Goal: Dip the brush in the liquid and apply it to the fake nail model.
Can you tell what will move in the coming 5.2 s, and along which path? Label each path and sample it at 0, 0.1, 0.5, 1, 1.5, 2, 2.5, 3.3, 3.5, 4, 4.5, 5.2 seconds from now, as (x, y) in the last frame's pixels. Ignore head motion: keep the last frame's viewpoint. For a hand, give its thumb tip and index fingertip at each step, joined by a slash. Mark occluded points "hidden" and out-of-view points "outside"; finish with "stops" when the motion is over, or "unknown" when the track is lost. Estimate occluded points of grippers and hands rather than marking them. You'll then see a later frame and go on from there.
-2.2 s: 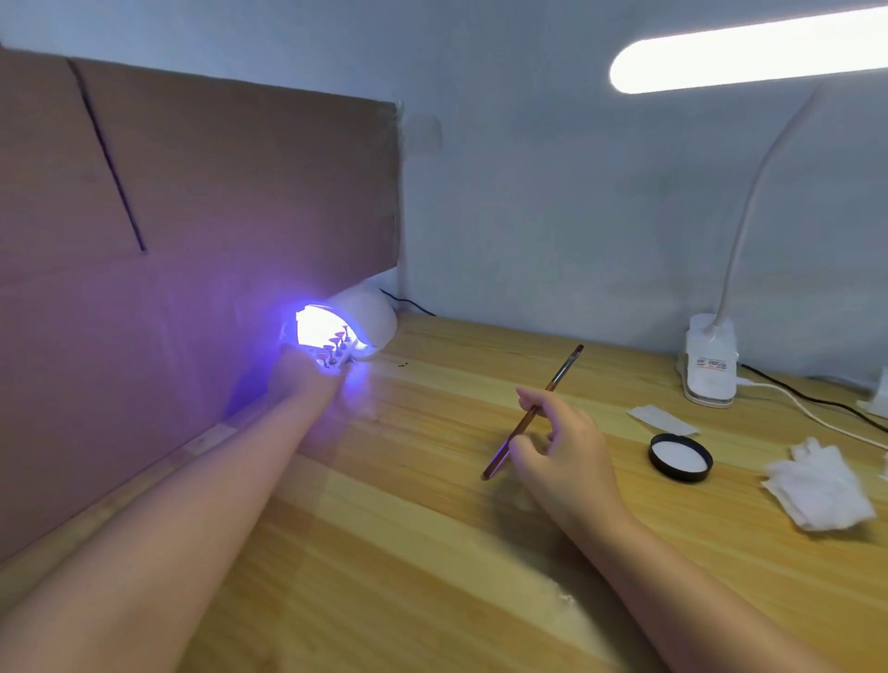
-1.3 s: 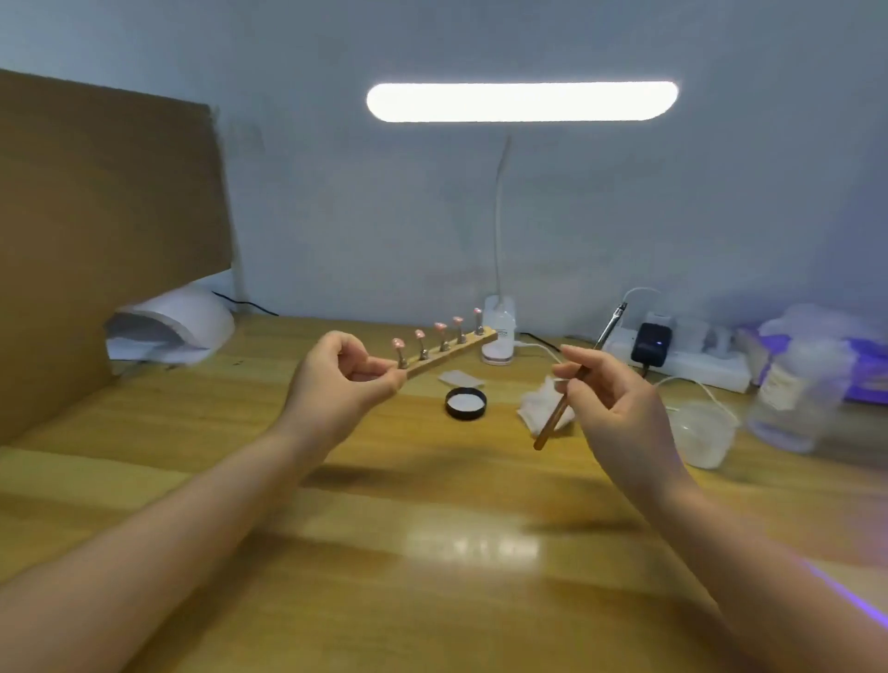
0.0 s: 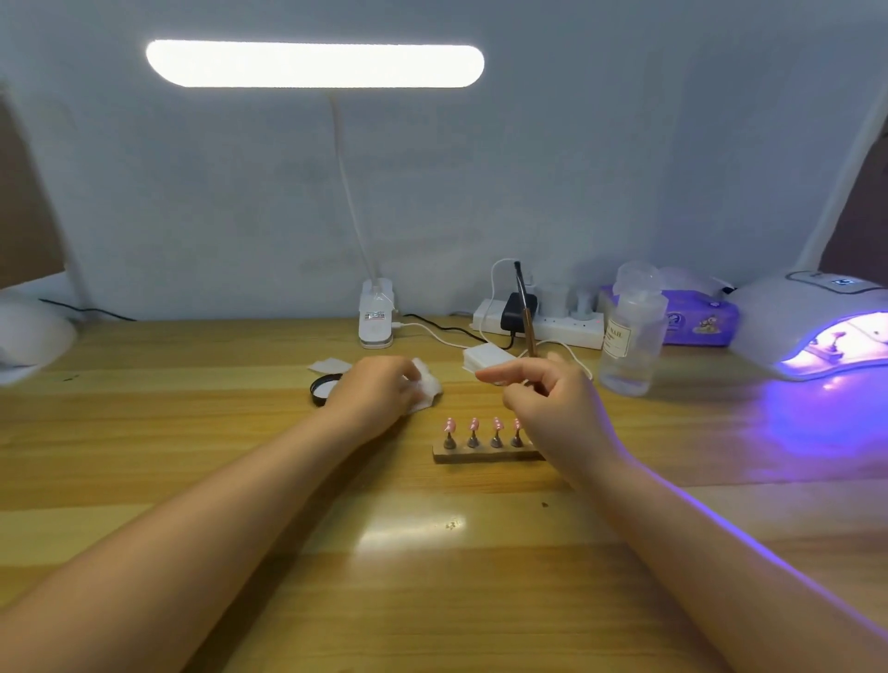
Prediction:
brown-handled nail brush: (529, 327) (527, 323) (498, 330) (479, 324) (473, 326) (492, 329) (532, 297) (489, 287) (567, 269) (527, 340) (470, 385) (409, 393)
crumpled white tissue: (420, 386) (406, 373) (452, 376) (441, 384) (427, 411) (428, 398) (476, 456) (443, 445) (388, 391) (431, 386) stops
left hand: (418, 381)/(418, 372) (401, 356)/(397, 366) (475, 379)/(448, 365) (463, 361)/(457, 394) (444, 384)/(446, 401) (452, 366)/(439, 372) (499, 420)/(497, 424) (479, 376)/(490, 412) (405, 343)/(419, 363) (399, 345)/(406, 336) (452, 423)/(495, 357) (425, 381)/(447, 363)
right hand: (505, 386)/(475, 370) (502, 385)/(472, 370) (470, 414)/(437, 382) (457, 440)/(417, 405) (442, 432)/(411, 410) (444, 418)/(429, 375) (461, 401)/(473, 317) (434, 406)/(449, 347) (494, 356)/(510, 315) (507, 366)/(488, 382) (445, 416)/(459, 446) (558, 396)/(578, 335)

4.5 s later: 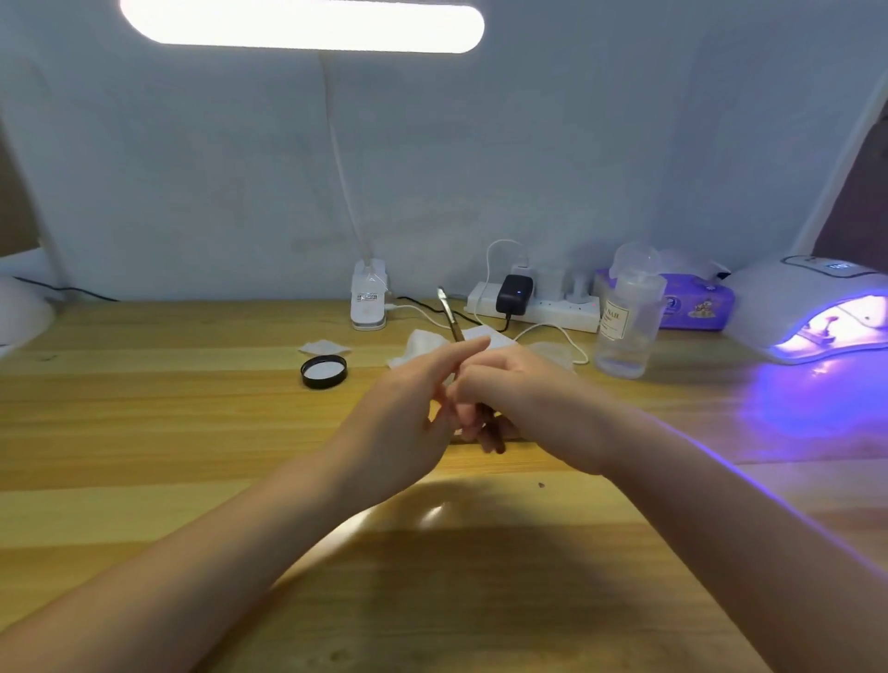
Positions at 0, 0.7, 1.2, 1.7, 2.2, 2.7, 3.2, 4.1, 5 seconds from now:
brown-handled nail brush: (468, 364) (404, 371) (414, 373) (417, 355) (428, 345) (490, 306) (557, 316) (555, 320) (503, 295)
small translucent cup: (549, 364) (549, 364) (545, 374) (563, 356) (568, 374) (572, 377) (572, 377) (572, 377) (513, 376)
left hand: (448, 403)/(493, 335) (422, 358)/(443, 341) (422, 367)/(426, 340) (432, 349)/(452, 345) (435, 334)/(459, 338) (506, 304)/(520, 307) (556, 311)/(553, 324) (557, 303)/(548, 319) (510, 292)/(512, 302)
right hand: (443, 393)/(457, 424) (555, 378)/(576, 317) (535, 396)/(574, 331) (544, 370)/(587, 298) (558, 386)/(591, 319) (615, 326)/(613, 353) (623, 351)/(616, 337) (626, 325)/(622, 311) (573, 336)/(563, 330)

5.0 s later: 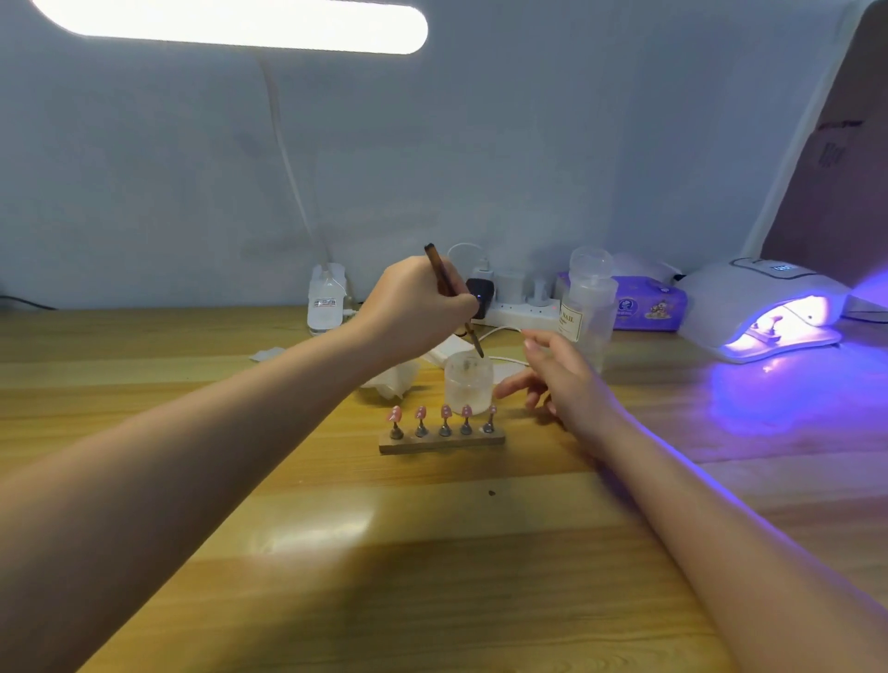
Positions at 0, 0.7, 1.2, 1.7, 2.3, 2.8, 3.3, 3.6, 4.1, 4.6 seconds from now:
brown-handled nail brush: (454, 300) (444, 319) (432, 311) (397, 293) (292, 347) (283, 352) (278, 363) (286, 376) (279, 394) (291, 405)
wooden stand with pink fake nails: (443, 441) (443, 441) (443, 441) (443, 441) (444, 441) (456, 437) (413, 433) stops
pink fake nail on metal peg: (395, 423) (395, 423) (395, 423) (395, 423) (403, 426) (423, 423) (420, 423) (420, 422) (421, 421) (429, 426)
left hand: (461, 296)/(464, 307) (452, 314)/(453, 326) (439, 308)/(449, 314) (405, 290)/(410, 298) (295, 329)/(302, 345) (289, 332)/(299, 345) (294, 365)/(299, 349) (308, 375)/(315, 362) (306, 392)/(313, 378) (308, 393)/(325, 390)
right hand: (526, 340)/(518, 333) (537, 323)/(524, 330) (545, 316)/(528, 336) (512, 424)/(496, 410) (492, 445)/(495, 419) (515, 422)/(503, 391) (416, 434)/(429, 434) (412, 431)/(431, 430) (415, 416)/(425, 436) (428, 424)/(436, 430)

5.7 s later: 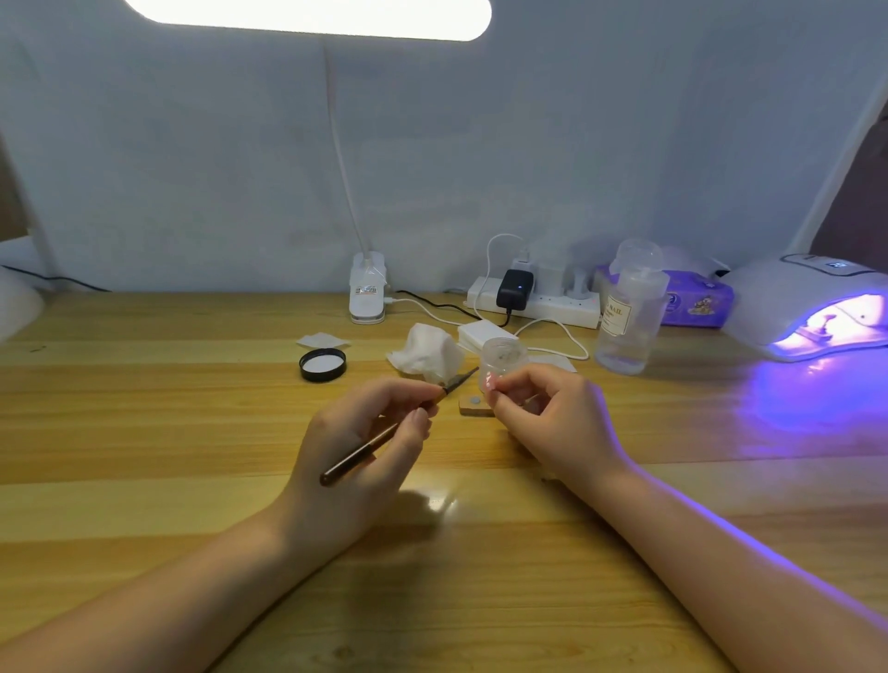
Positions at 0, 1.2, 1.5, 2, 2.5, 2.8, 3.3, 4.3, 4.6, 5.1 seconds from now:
brown-handled nail brush: (400, 423) (408, 428) (396, 441) (407, 445) (411, 438) (404, 430) (394, 436) (394, 427) (403, 426) (405, 428)
left hand: (424, 413)/(439, 390) (432, 415)/(449, 394) (420, 421)/(442, 414) (431, 430)/(454, 421) (436, 427)/(458, 412) (432, 415)/(446, 400) (420, 419)/(445, 413) (421, 411)/(440, 402) (434, 419)/(446, 400) (431, 415)/(447, 398)

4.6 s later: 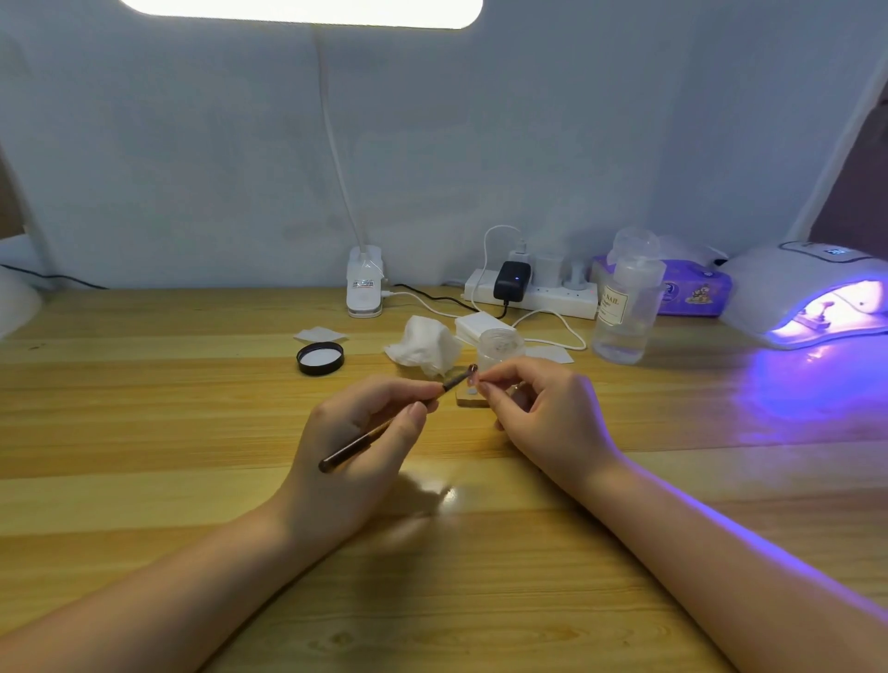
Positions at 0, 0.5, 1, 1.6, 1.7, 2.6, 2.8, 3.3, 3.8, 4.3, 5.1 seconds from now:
brown-handled nail brush: (398, 416) (401, 418) (392, 416) (392, 427) (402, 426) (381, 418) (379, 404) stops
left hand: (429, 409)/(441, 391) (426, 405)/(443, 389) (418, 400)/(435, 385) (418, 411)/(437, 404) (429, 410)/(446, 396) (407, 400)/(429, 397) (397, 388)/(421, 381) (409, 391)/(428, 385) (398, 384)/(422, 377) (401, 390)/(428, 384) (409, 389)/(425, 377)

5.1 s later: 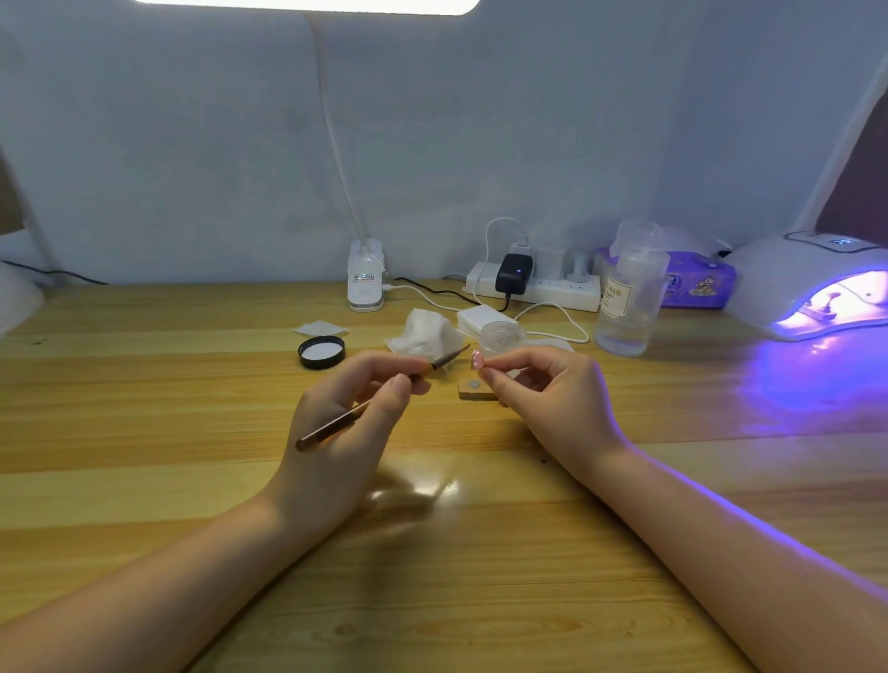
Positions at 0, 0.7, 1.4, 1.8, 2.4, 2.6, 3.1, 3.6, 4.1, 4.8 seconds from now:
brown-handled nail brush: (384, 395) (385, 406) (386, 402) (378, 400) (388, 402) (390, 406) (389, 399) (380, 390) (401, 398) (405, 421)
left hand: (411, 382)/(427, 370) (414, 393)/(437, 385) (407, 390)/(434, 381) (406, 381)/(423, 378) (405, 388)/(433, 383) (414, 386)/(436, 381) (405, 383)/(432, 373) (397, 368)/(422, 368) (431, 385)/(436, 358) (434, 410)/(449, 397)

